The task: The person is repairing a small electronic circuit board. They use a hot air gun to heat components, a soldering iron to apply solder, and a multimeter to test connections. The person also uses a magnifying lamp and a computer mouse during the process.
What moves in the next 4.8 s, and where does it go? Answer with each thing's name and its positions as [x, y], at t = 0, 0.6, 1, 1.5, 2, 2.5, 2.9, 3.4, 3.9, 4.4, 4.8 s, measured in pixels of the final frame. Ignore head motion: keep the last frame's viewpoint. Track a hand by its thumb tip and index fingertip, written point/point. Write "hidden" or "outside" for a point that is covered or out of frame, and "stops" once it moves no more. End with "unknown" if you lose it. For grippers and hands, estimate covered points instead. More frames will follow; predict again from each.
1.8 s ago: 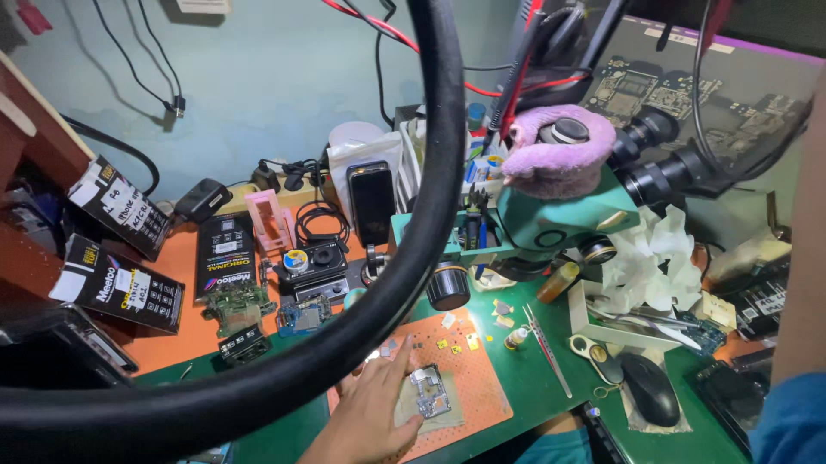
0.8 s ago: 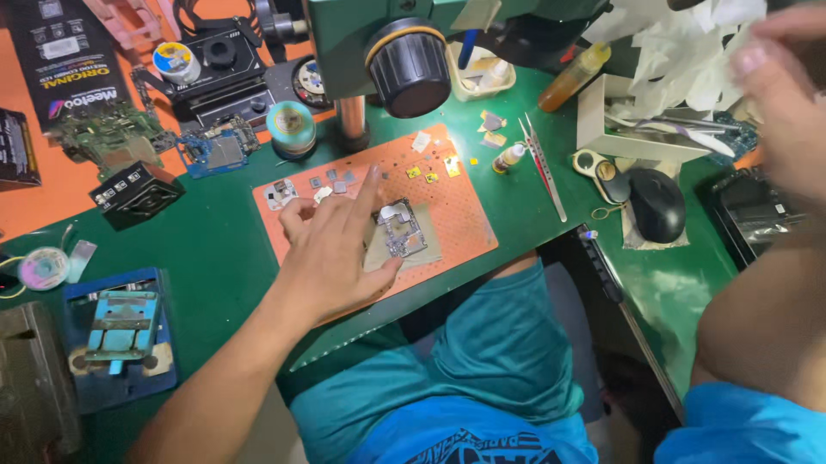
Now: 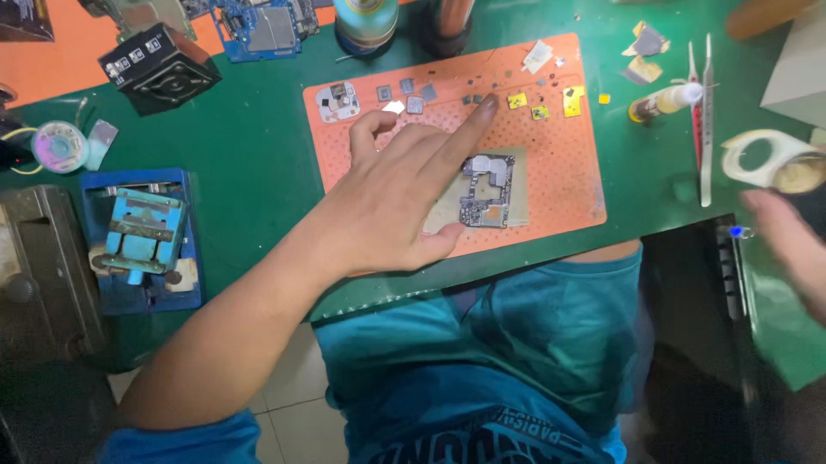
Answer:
small phone circuit board: [487, 191] [492, 183] [489, 174] [486, 181] [484, 180] [489, 181] [493, 182] stops
folding magnifier loupe: [781, 165] [532, 213] [515, 210] [512, 217] [515, 220] [523, 222] stops
left hand: [451, 232]/[486, 109] [491, 229]/[490, 117] [487, 231]/[477, 103] [455, 227]/[474, 101] [440, 229]/[471, 99] [439, 222]/[474, 104] [444, 206]/[483, 106] [435, 216]/[484, 105] [460, 207]/[482, 102] [473, 198]/[480, 100] [470, 198]/[484, 101]
right hand: [750, 196]/[755, 169] [525, 225]/[556, 183] [507, 225]/[538, 183] [510, 239]/[543, 191] [510, 244]/[548, 196] [516, 249]/[555, 196] [516, 252]/[558, 197] [511, 253]/[554, 197] stops

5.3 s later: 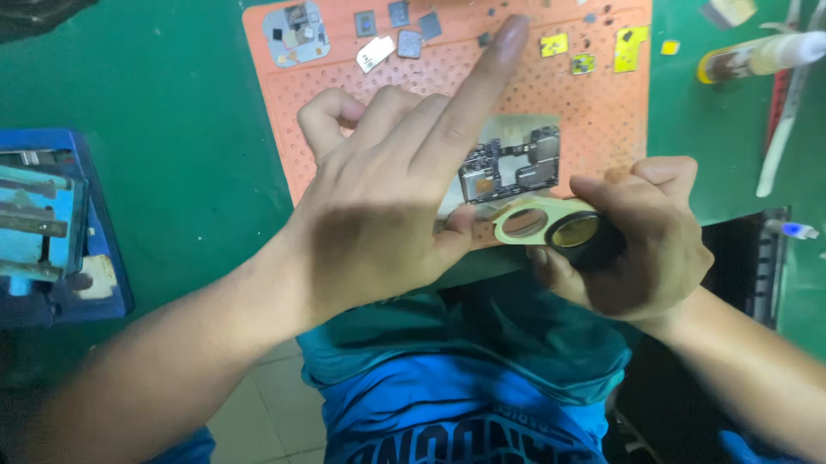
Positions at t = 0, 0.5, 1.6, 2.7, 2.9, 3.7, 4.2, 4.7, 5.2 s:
small phone circuit board: [510, 165] [509, 160] [554, 177] stops
folding magnifier loupe: [559, 228] outside outside stops
left hand: [470, 199]/[499, 49] [465, 218]/[492, 21] [492, 138]/outside [493, 155]/outside [496, 158]/outside [491, 158]/outside [498, 166]/outside [499, 168]/outside [498, 167]/outside
right hand: [540, 258]/[591, 183] outside outside outside outside outside outside outside outside

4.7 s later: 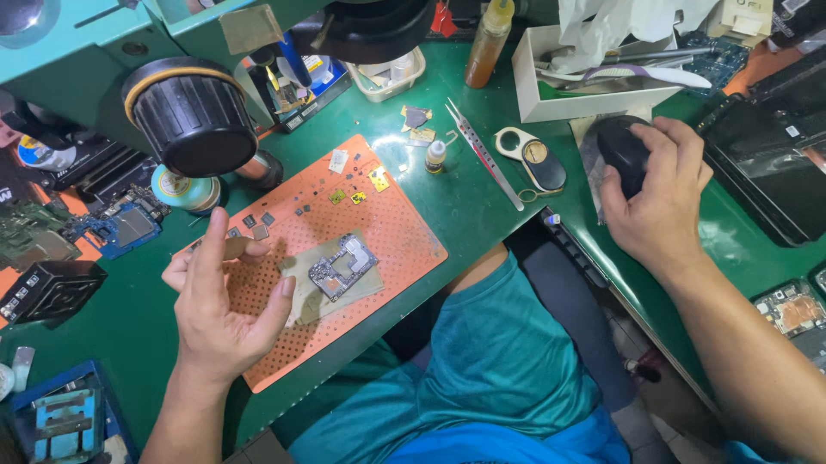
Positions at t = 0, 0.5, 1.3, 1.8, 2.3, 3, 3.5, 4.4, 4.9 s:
small phone circuit board: [343, 267] [343, 267] [343, 267] [343, 267] [343, 267] [343, 267] [343, 267] [330, 271] [315, 278]
left hand: [287, 279]/[220, 216] [289, 279]/[221, 216] [288, 279]/[219, 217] [288, 280]/[220, 218] [288, 281]/[219, 218] [289, 281]/[220, 217] [297, 288]/[237, 215] [311, 312]/[286, 230] [283, 314]/[267, 233]
right hand: [612, 174]/[637, 128] [619, 168]/[628, 131] [619, 170]/[646, 122] [619, 171]/[645, 122] [618, 170]/[646, 121] [617, 171]/[636, 127] [617, 170]/[625, 128] [585, 185]/[609, 142] [516, 173]/[541, 161]

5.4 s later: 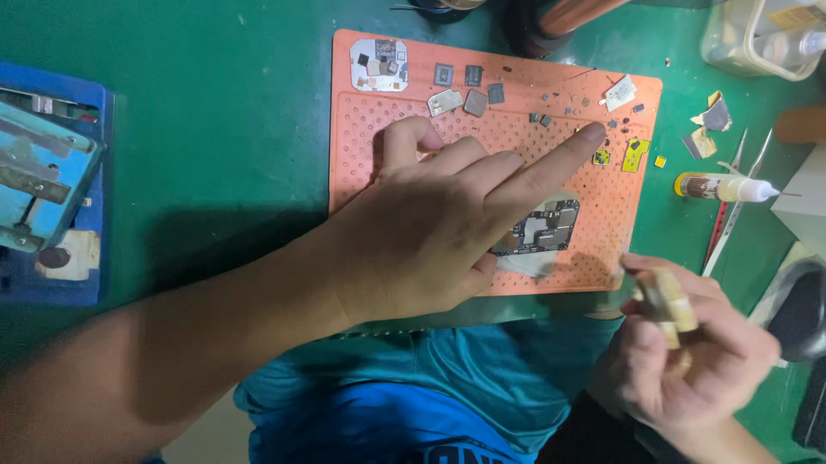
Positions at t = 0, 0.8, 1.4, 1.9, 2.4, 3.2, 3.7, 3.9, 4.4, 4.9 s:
small phone circuit board: [536, 227] [542, 226] [545, 228] [544, 224] [540, 222] [545, 224] [553, 224] [565, 229] [568, 221] [582, 227]
folding magnifier loupe: [666, 307] [568, 276] [566, 278] [564, 279] [562, 275] [561, 275] [763, 258] outside [802, 238] outside
left hand: [490, 262]/[584, 143] [539, 246]/[587, 140] [532, 251]/[594, 145] [529, 265]/[585, 145] [529, 243]/[580, 129] [561, 268]/[591, 139] [488, 245]/[614, 121] [497, 277]/[641, 125] [501, 261]/[639, 98] [528, 265]/[647, 179]
right hand: [647, 324]/[657, 303] [539, 295]/[602, 249] [540, 294]/[597, 249] [539, 293]/[595, 246] [532, 293]/[593, 244] [531, 293]/[590, 245] [819, 279]/[820, 257] [806, 250]/[822, 241] [769, 239]/[792, 237] [768, 241]/outside

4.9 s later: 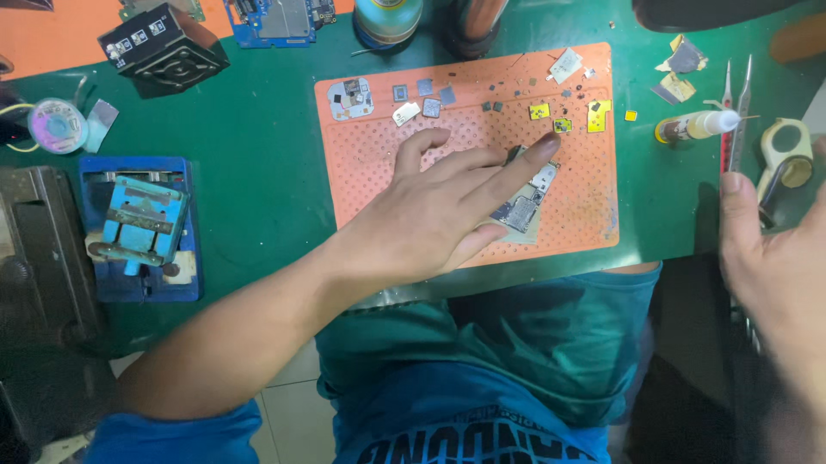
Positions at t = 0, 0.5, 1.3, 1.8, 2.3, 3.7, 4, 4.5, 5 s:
small phone circuit board: [524, 197] [517, 215] [482, 231] [482, 231] [482, 231] [493, 203] [478, 205] [468, 206] [468, 206]
folding magnifier loupe: [786, 168] [771, 183] stops
red multimeter probe: hidden hidden hidden [223, 403] outside [330, 242] [369, 243] [387, 238] [387, 239]
black multimeter probe: hidden hidden hidden hidden outside [574, 231] [539, 228] [594, 259] [575, 296]
left hand: [490, 237]/[540, 148] [466, 235]/[563, 163] [170, 367]/[141, 360] [237, 401]/[251, 382] unknown
right hand: [737, 176]/[802, 141] [627, 227]/[672, 186] [518, 329]/[513, 261] [514, 392]/[509, 338] outside [507, 239]/[539, 207] [493, 224]/[511, 211] [571, 268]/[592, 188] [526, 258]/[526, 240]

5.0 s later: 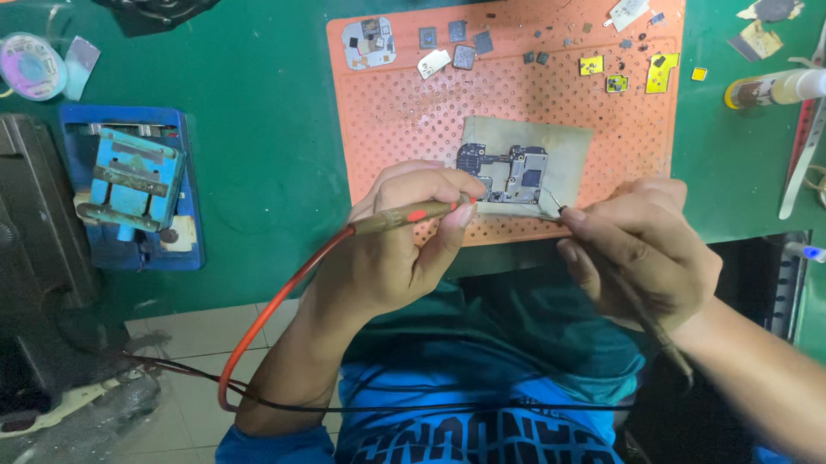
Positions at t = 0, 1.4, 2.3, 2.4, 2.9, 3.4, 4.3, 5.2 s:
black multimeter probe: [622, 286] [544, 296] [539, 306] [538, 312] [544, 324] [546, 311] [554, 319] [551, 312]
right hand: [566, 240]/[568, 219] [510, 258]/[510, 234] [511, 283]/[507, 247] [511, 283]/[507, 247] [515, 285]/[509, 244] [511, 273]/[502, 242] [522, 275]/[506, 240] [521, 276]/[505, 236]

